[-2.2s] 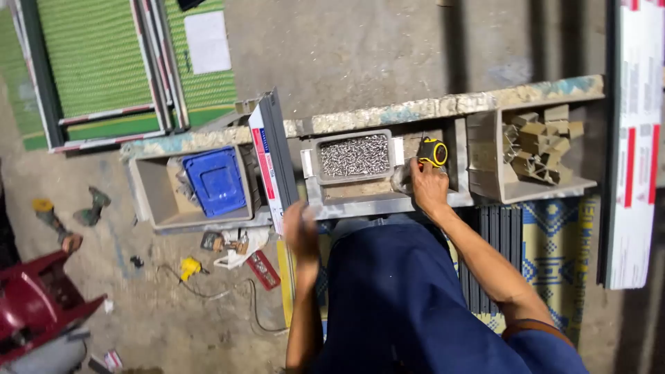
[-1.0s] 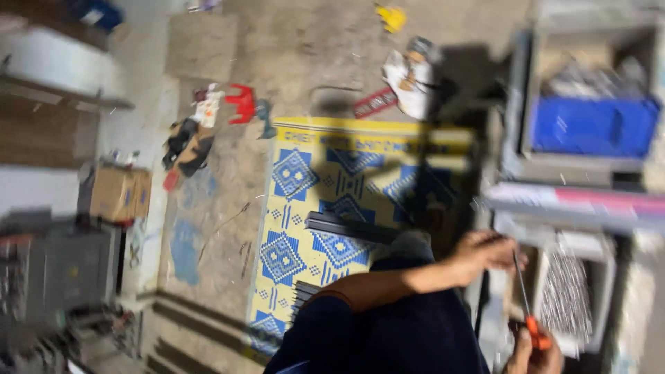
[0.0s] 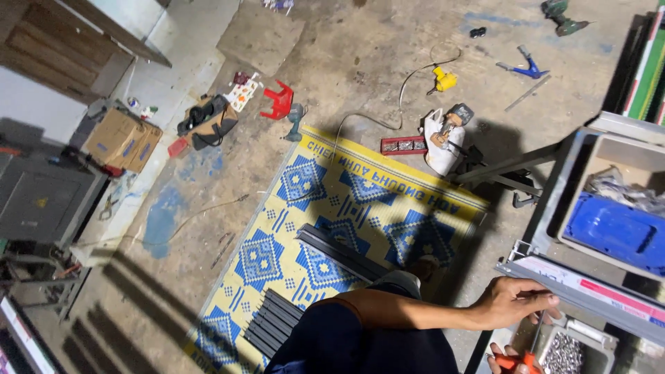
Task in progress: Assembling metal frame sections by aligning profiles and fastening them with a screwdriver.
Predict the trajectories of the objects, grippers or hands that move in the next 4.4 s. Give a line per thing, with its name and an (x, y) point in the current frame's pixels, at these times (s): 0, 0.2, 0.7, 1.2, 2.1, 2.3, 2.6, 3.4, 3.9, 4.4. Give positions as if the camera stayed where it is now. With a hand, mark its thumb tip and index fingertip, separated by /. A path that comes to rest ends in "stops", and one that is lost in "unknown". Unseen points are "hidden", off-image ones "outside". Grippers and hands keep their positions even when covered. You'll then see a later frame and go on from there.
grey aluminium profile with red and white label: (603, 298) (603, 298) (613, 295) (585, 283) (600, 319) (605, 320) (595, 319) (588, 288) (602, 303) (604, 305)
orange T-handle screwdriver: (527, 358) outside outside outside outside outside outside outside outside outside
left hand: (554, 303)/(558, 304) (592, 352)/(602, 350) (588, 308)/(627, 275) (563, 285)/(590, 265) (578, 330)/(624, 314) (572, 327)/(621, 314) (565, 324)/(617, 312) (570, 295)/(602, 277) (652, 330)/outside (651, 328)/outside
right hand: (523, 361)/(510, 353) outside outside outside outside outside outside outside outside outside

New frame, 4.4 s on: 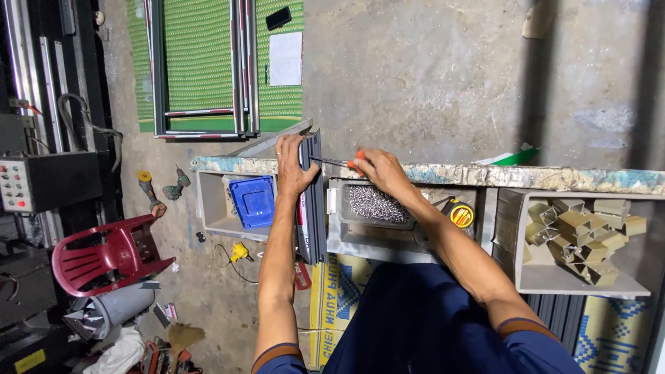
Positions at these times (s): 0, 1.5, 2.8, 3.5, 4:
orange T-handle screwdriver: (355, 163) (357, 161) (384, 164) (444, 190) (443, 217)
left hand: (313, 164)/(304, 138) (311, 161)/(303, 139) (310, 160)/(301, 137) (398, 202)/(393, 200) (396, 223)/(392, 213)
right hand: (353, 164)/(358, 170) (358, 152)/(362, 176) (385, 157)/(384, 152) (444, 194)/(442, 174) (445, 223)/(437, 205)

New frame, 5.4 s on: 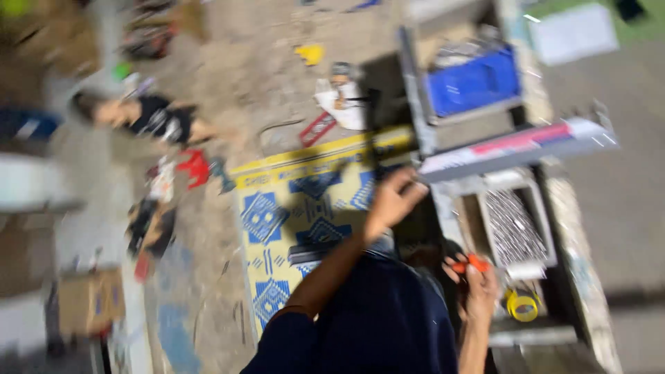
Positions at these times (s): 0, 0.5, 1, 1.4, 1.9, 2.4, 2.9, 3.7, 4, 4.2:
grey aluminium profile with red and white label: (516, 149) (503, 147) (504, 138) (508, 139) (510, 142) (492, 136) (497, 136) stops
orange T-handle screwdriver: (471, 265) (453, 248) (435, 221) (438, 217) (439, 209) (470, 188) (459, 192) (448, 211) (456, 222) (454, 220)
left hand: (422, 188)/(417, 173) (419, 178)/(435, 149) (417, 164)/(436, 131) (413, 160)/(444, 132) (413, 161)/(446, 132) (407, 154)/(402, 116) (419, 145)/(400, 133) (416, 138)/(406, 142) stops
right hand: (470, 268)/(469, 257) (448, 247)/(453, 243) (427, 223)/(437, 219) (430, 221)/(437, 217) (433, 213)/(439, 209) (471, 189)/(472, 179) (457, 194)/(459, 186) (440, 214)/(448, 210) (450, 218)/(454, 215) (452, 221)/(453, 215)

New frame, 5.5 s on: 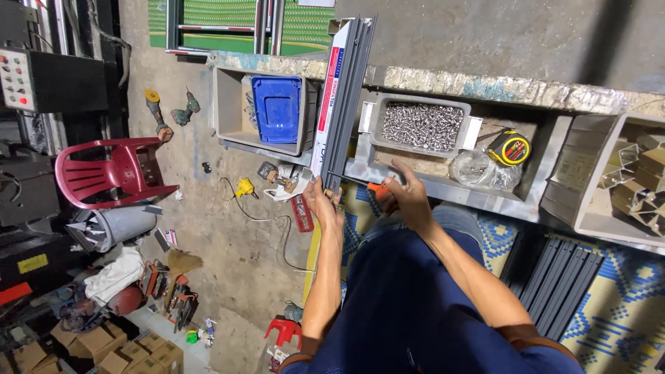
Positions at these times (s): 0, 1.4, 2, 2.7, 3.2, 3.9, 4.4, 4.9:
grey aluminium profile with red and white label: (342, 104) (340, 105) (342, 109) (342, 109) (342, 109) (342, 109) (342, 111) (339, 123)
orange T-handle screwdriver: (378, 189) (378, 185) (468, 207) (535, 185) (513, 176) (501, 174) (479, 152) (444, 123)
left hand: (318, 179)/(315, 185) (316, 177)/(311, 181) (321, 185)/(312, 186) (427, 138)/(430, 131) (414, 142)/(419, 129) (415, 150)/(416, 147) (358, 125)/(326, 115) (339, 129)/(323, 95)
right hand: (387, 178)/(393, 161) (368, 189)/(369, 189) (466, 209)/(462, 204) (532, 189)/(527, 182) (501, 182)/(503, 171) (494, 181)/(492, 169) (468, 159)/(469, 146) (429, 130)/(434, 119)

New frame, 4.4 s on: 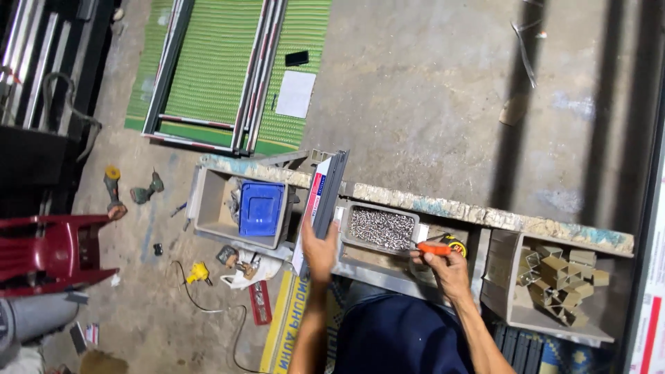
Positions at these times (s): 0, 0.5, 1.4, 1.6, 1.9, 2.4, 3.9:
grey aluminium profile with red and white label: (320, 208) (315, 215) (300, 240) (301, 242) (307, 238) (323, 227) (300, 240)
orange T-handle screwdriver: (432, 248) (406, 226) (380, 225) (382, 227) (384, 228) (394, 224) (369, 225)
left hand: (338, 224)/(310, 213) (319, 224)/(305, 194) (308, 251)/(293, 217) (314, 254)/(297, 219) (312, 249)/(294, 215) (319, 249)/(303, 214) (306, 251)/(296, 220)
right hand: (424, 254)/(424, 243) (394, 231)/(398, 222) (378, 234)/(387, 212) (389, 225)/(381, 216) (392, 230)/(386, 246) (398, 229)/(385, 223) (372, 239)/(374, 223)

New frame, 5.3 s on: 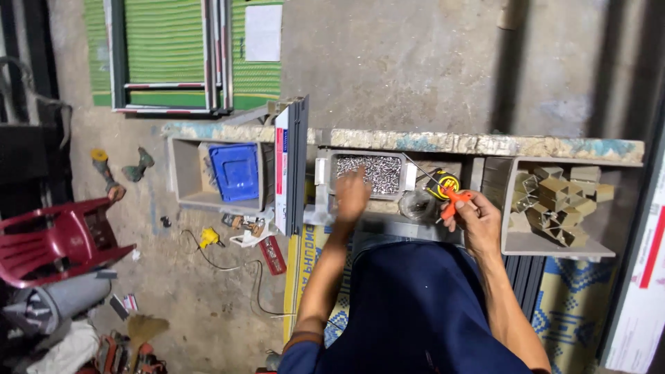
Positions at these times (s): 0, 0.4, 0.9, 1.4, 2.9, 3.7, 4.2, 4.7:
grey aluminium profile with red and white label: (290, 166) (290, 166) (290, 166) (290, 166) (284, 187) (271, 188) stops
orange T-handle screwdriver: (454, 198) (457, 212) (395, 242) (360, 263) (337, 281) (339, 272) stops
left hand: (369, 183)/(363, 169) (362, 177)/(359, 175) (336, 233)/(338, 230) (301, 256)/(307, 247) (291, 234)/(271, 201) (286, 232)/(259, 204) stops
right hand: (458, 201)/(457, 195) (460, 214)/(458, 207) (399, 247)/(397, 242) (361, 268)/(357, 256) (337, 285)/(335, 267) (347, 284)/(342, 268) (344, 285)/(341, 270) (346, 270)/(338, 258)

